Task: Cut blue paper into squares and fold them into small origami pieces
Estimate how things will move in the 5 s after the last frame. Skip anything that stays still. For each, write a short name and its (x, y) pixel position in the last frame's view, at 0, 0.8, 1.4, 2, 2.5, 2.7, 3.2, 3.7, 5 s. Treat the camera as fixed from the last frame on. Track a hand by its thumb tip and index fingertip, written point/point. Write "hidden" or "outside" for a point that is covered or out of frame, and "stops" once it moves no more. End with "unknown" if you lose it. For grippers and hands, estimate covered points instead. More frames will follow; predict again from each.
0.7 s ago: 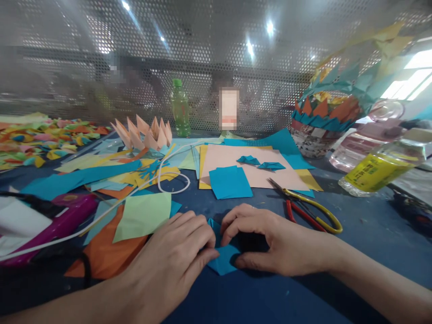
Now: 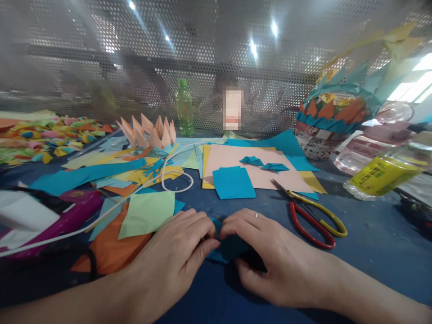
folded blue origami paper: (225, 248) (221, 256) (222, 258) (221, 256) (221, 254) stops
left hand: (215, 238)/(209, 251) (216, 246)/(210, 261) (217, 250)/(212, 261) (212, 251)/(212, 264) (211, 250)/(216, 253) (205, 249)/(212, 271) (218, 288)/(218, 283) (222, 291)/(228, 278) (225, 301)/(227, 280)
right hand: (247, 264)/(220, 244) (237, 284)/(225, 280) (228, 266)/(234, 255) (225, 260)/(231, 256) (226, 263)/(231, 248) (226, 261)/(232, 248) (226, 259)/(232, 250) (227, 256)/(231, 250) (239, 251)/(229, 248)

